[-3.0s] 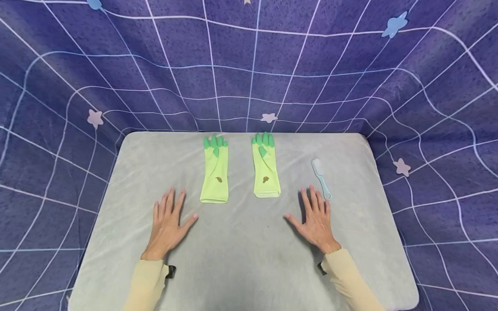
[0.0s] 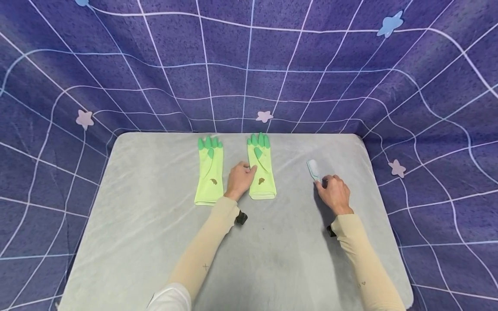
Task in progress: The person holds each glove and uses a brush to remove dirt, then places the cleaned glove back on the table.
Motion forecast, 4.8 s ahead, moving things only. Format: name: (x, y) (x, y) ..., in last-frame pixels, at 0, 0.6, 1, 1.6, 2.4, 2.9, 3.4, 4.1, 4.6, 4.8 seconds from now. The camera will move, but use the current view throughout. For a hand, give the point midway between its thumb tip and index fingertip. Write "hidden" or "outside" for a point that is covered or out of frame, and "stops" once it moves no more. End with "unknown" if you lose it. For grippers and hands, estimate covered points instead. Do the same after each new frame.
light blue cleaning brush: (316, 177) (316, 176) (316, 177) (316, 178) (316, 182) (307, 182) (295, 180) (285, 180) (283, 177) (280, 177)
right hand: (315, 181) (315, 182) (314, 183) (314, 183) (311, 187) (303, 186) (291, 184) (282, 181) (279, 177) (277, 177)

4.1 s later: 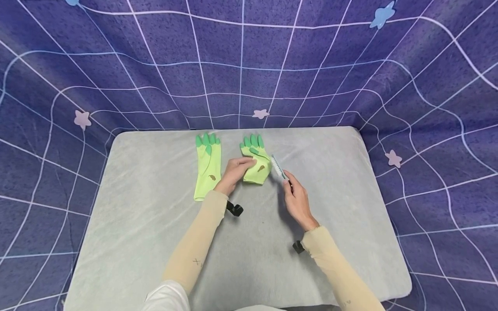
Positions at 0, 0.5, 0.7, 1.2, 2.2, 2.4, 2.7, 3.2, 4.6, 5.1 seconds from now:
light blue cleaning brush: (282, 174) (279, 171) (276, 171) (272, 170) stops
right hand: (279, 175) (276, 172) (274, 171) (269, 173) stops

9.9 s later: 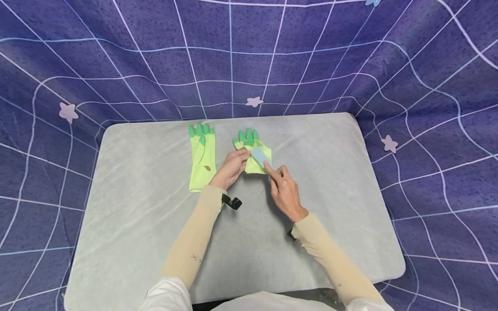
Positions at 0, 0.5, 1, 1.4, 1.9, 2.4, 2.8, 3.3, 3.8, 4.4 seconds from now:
light blue cleaning brush: (266, 164) (274, 163) (270, 163) (267, 164) (270, 169) (274, 169) (269, 165) (273, 169) (281, 167) (283, 168)
left hand: (245, 151) (241, 151) (245, 151) (247, 151) (241, 148) (243, 149) (247, 150) (245, 151) (240, 153) (238, 161)
right hand: (264, 168) (269, 166) (266, 167) (264, 168) (266, 173) (270, 172) (267, 169) (270, 172) (277, 170) (280, 172)

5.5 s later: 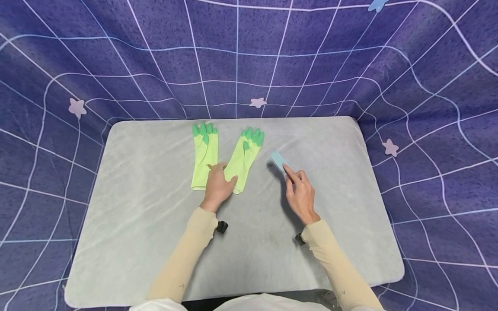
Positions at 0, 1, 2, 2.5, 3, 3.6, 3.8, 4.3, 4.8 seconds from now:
light green rubber glove: (243, 161) (246, 154) (248, 157) (258, 157) (251, 162) (252, 165) (253, 165) (253, 163) (253, 161)
light blue cleaning brush: (284, 168) (289, 166) (287, 165) (292, 164) (293, 165) (285, 168) (281, 168) (270, 171) (262, 171)
left hand: (226, 169) (241, 159) (245, 154) (248, 144) (238, 160) (241, 172) (241, 171) (242, 167) (241, 163)
right hand: (280, 170) (286, 169) (282, 169) (288, 167) (289, 169) (281, 171) (277, 171) (265, 174) (257, 174)

